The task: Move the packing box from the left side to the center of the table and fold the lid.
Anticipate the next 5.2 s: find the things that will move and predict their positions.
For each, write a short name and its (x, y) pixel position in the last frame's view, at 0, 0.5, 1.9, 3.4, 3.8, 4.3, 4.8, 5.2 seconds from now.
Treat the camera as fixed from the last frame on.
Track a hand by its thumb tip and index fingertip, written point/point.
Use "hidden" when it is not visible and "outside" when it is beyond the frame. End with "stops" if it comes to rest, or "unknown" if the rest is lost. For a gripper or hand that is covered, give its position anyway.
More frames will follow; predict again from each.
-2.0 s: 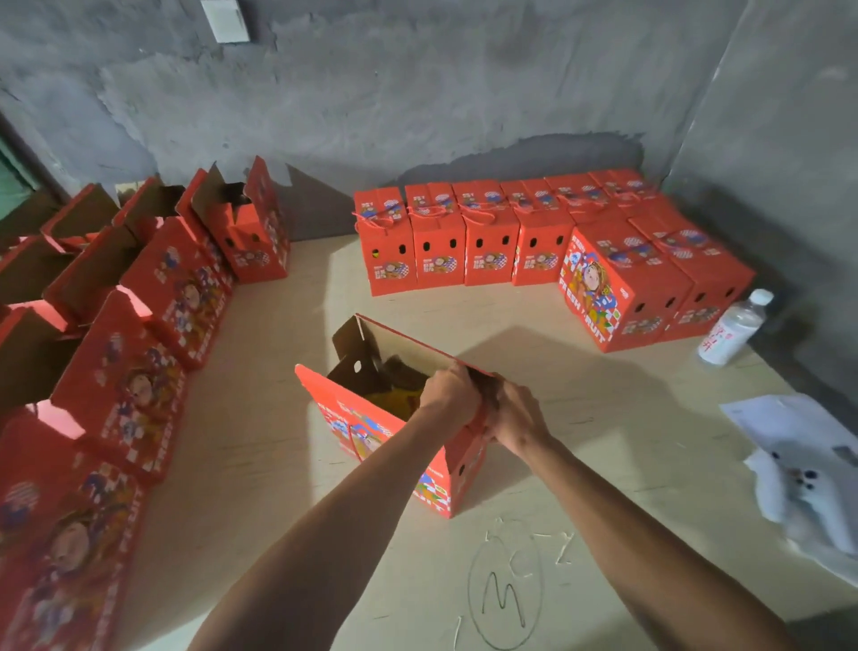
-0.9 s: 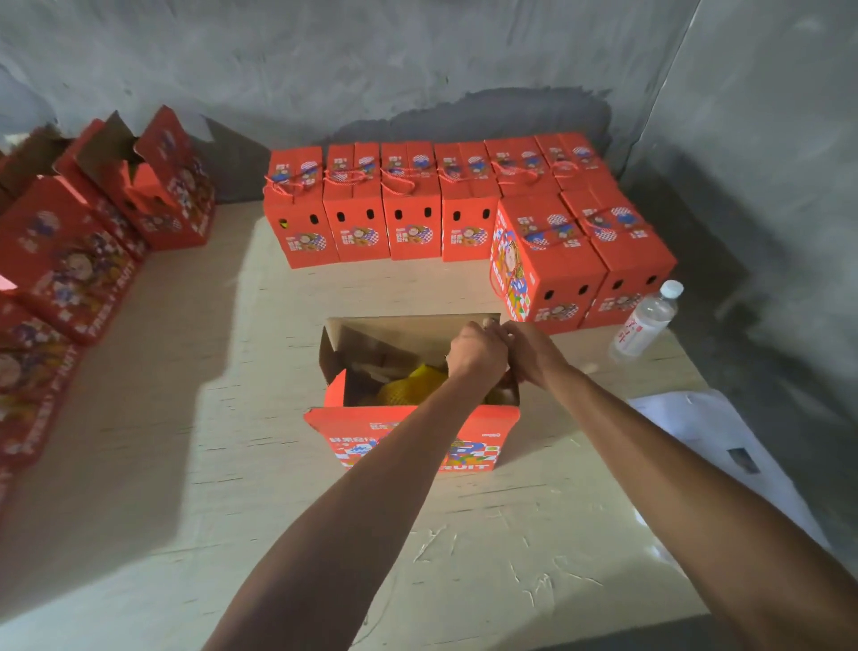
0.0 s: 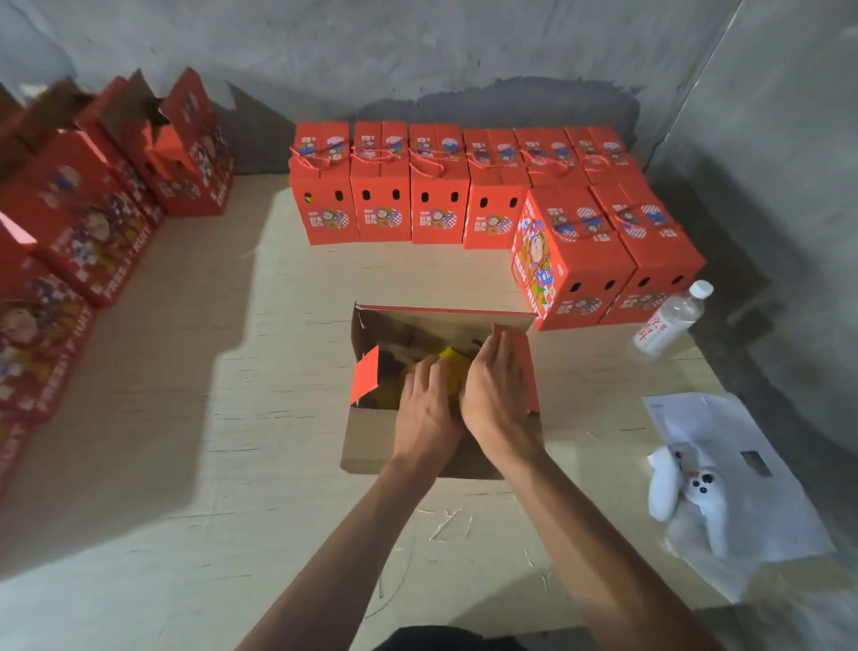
left hand: (465, 398)/(446, 365) (413, 380)/(395, 343) (378, 347)/(366, 335) (413, 362)/(370, 322) (408, 357)/(368, 311) (410, 361)/(377, 332) (409, 368)/(395, 358) (413, 373)/(389, 348)
right hand: (478, 366)/(501, 329) (482, 350)/(514, 327) (517, 363)/(543, 330) (490, 357)/(529, 332) (480, 361)/(530, 328) (487, 360)/(533, 327) (512, 359)/(526, 344) (475, 373)/(515, 335)

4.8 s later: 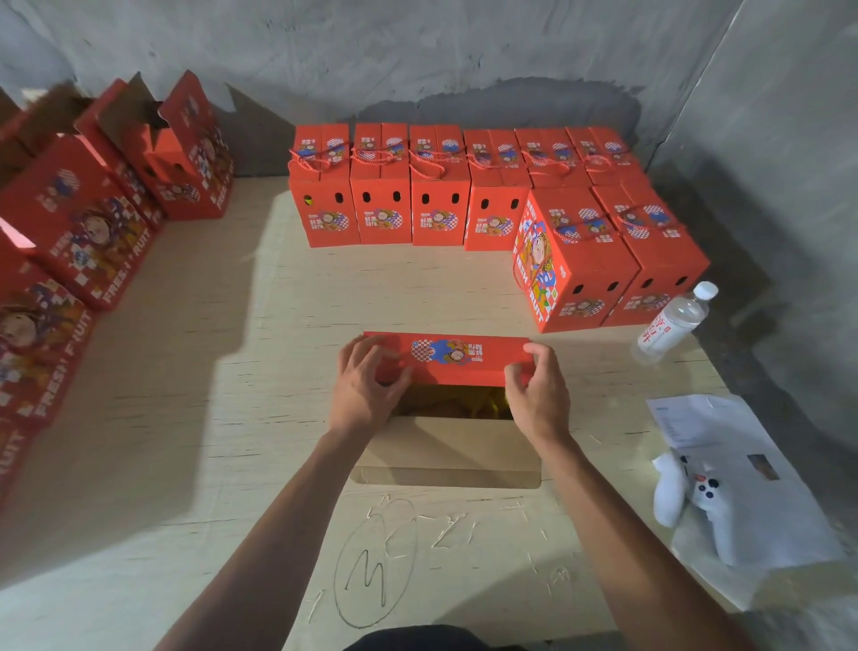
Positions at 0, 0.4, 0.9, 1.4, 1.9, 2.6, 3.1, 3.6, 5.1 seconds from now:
left hand: (411, 372)/(396, 362) (415, 377)/(390, 351) (418, 375)/(394, 351) (418, 375)/(393, 353) (417, 379)/(392, 356) (347, 360)/(332, 346) (388, 413)/(398, 387) (349, 417)/(369, 397) (398, 381)/(391, 370)
right hand: (515, 362)/(529, 347) (477, 376)/(517, 338) (474, 378)/(521, 338) (532, 368)/(565, 355) (516, 379)/(506, 366) (516, 385)/(505, 359) (516, 384)/(506, 360) (520, 395)/(507, 381) (498, 366)/(508, 367)

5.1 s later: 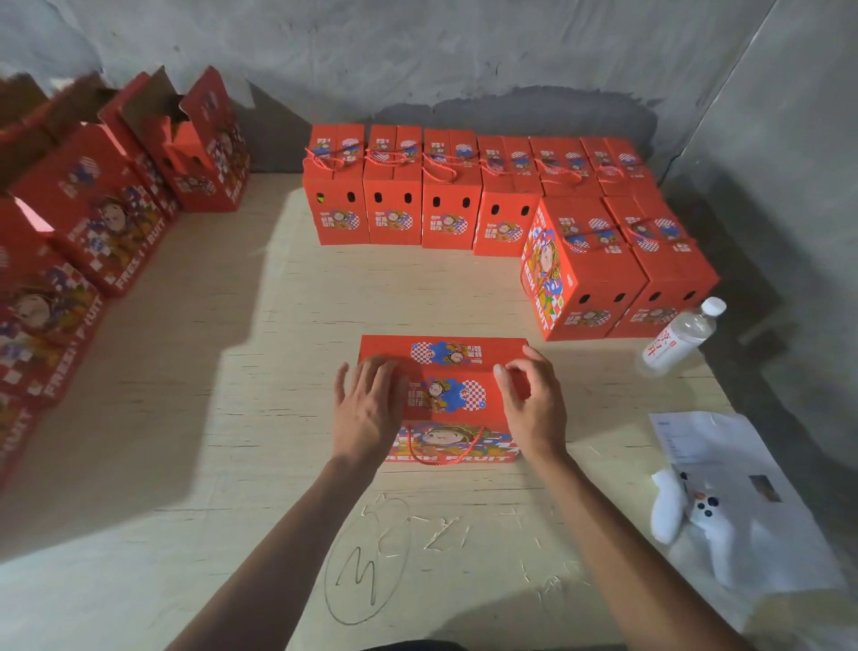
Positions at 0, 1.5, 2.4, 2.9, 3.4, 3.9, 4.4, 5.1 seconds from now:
red fruit packing box: (446, 399) (444, 397) (445, 399) (444, 398) (424, 397) (386, 396) (381, 399) (377, 408)
left hand: (398, 381)/(392, 369) (398, 366)/(390, 371) (391, 363)/(386, 376) (381, 362)/(383, 377) (341, 336)/(310, 354) (357, 340)/(354, 358) (342, 355)/(336, 394) (344, 295)/(337, 332)
right hand: (498, 371)/(509, 372) (519, 364)/(520, 364) (533, 367)/(521, 368) (526, 365)/(516, 377) (491, 377)/(504, 394) (437, 392)/(446, 445) (406, 376)/(416, 379) (348, 326)/(351, 350)

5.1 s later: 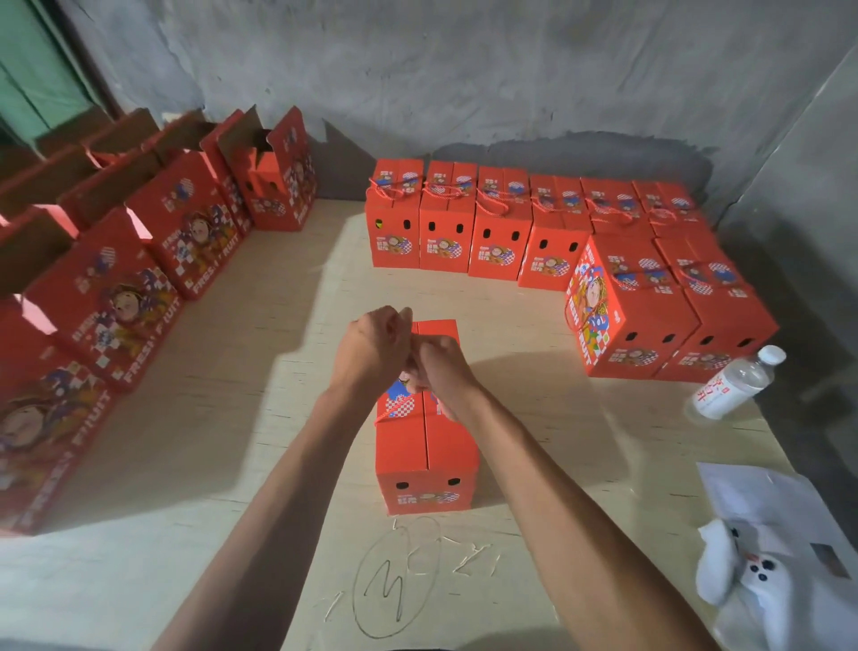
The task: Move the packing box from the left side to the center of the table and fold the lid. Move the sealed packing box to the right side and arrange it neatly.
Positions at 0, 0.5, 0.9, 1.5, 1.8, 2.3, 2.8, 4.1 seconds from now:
red fruit packing box: (425, 419) (421, 401) (457, 349) (543, 338) (551, 334) (549, 340) (549, 338) (564, 302)
left hand: (404, 310)/(394, 343) (428, 345)/(420, 313) (487, 325)/(449, 255) (565, 289)/(536, 248) (576, 279)/(549, 248) (577, 283)/(560, 257) (589, 288)/(570, 262) (355, 385)/(362, 370)
right hand: (404, 339)/(406, 361) (424, 287)/(421, 296) (474, 208)/(471, 221) (568, 199)/(566, 208) (580, 206)/(578, 213) (571, 215)/(562, 224) (571, 220)/(561, 232) (381, 363)/(379, 356)

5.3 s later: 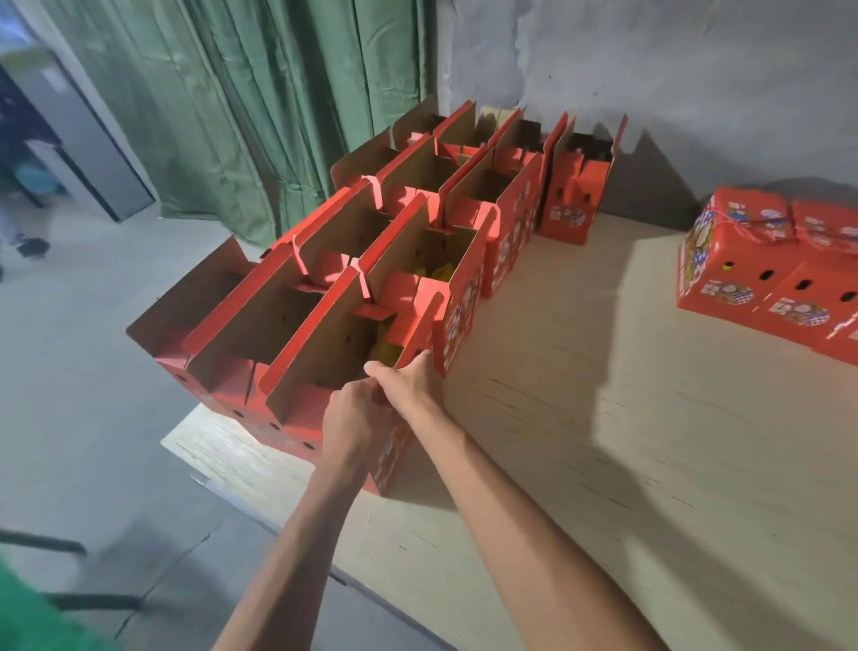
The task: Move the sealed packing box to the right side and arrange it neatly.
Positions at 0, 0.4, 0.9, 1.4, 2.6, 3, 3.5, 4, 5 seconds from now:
red fruit packing box: (355, 383) (362, 387) (372, 386) (453, 421) outside outside outside outside outside
left hand: (387, 396)/(397, 402) (421, 393)/(407, 355) (325, 346)/(319, 333) (373, 367)/(382, 379) outside outside outside outside outside
right hand: (373, 365)/(406, 358) (421, 374)/(430, 372) (422, 390)/(432, 386) (496, 422)/(495, 426) outside outside outside outside outside

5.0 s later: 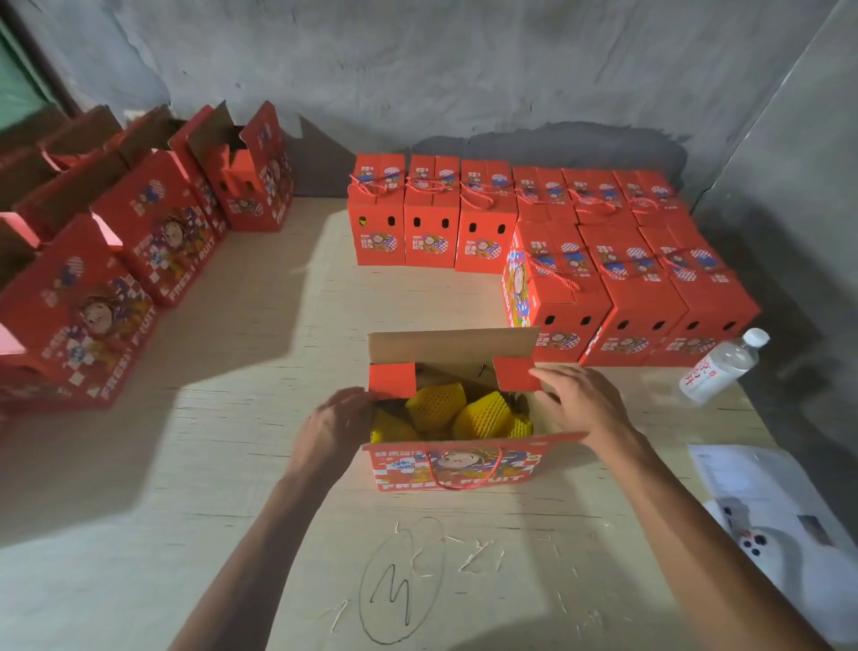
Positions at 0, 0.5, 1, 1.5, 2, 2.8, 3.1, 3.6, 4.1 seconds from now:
left hand: (363, 406)/(378, 397) (411, 389)/(385, 375) (416, 387)/(382, 361) (414, 360)/(366, 321) (410, 401)/(393, 382) (419, 396)/(393, 378) (417, 396)/(393, 376) (417, 398)/(393, 377) (402, 394)/(376, 373)
right hand: (541, 389)/(532, 365) (541, 403)/(535, 377) (530, 379)/(533, 377) (533, 384)/(559, 341) (501, 406)/(530, 371) (507, 410)/(533, 387) (527, 383)/(564, 380) (510, 415)/(501, 399) (511, 417)/(498, 400)

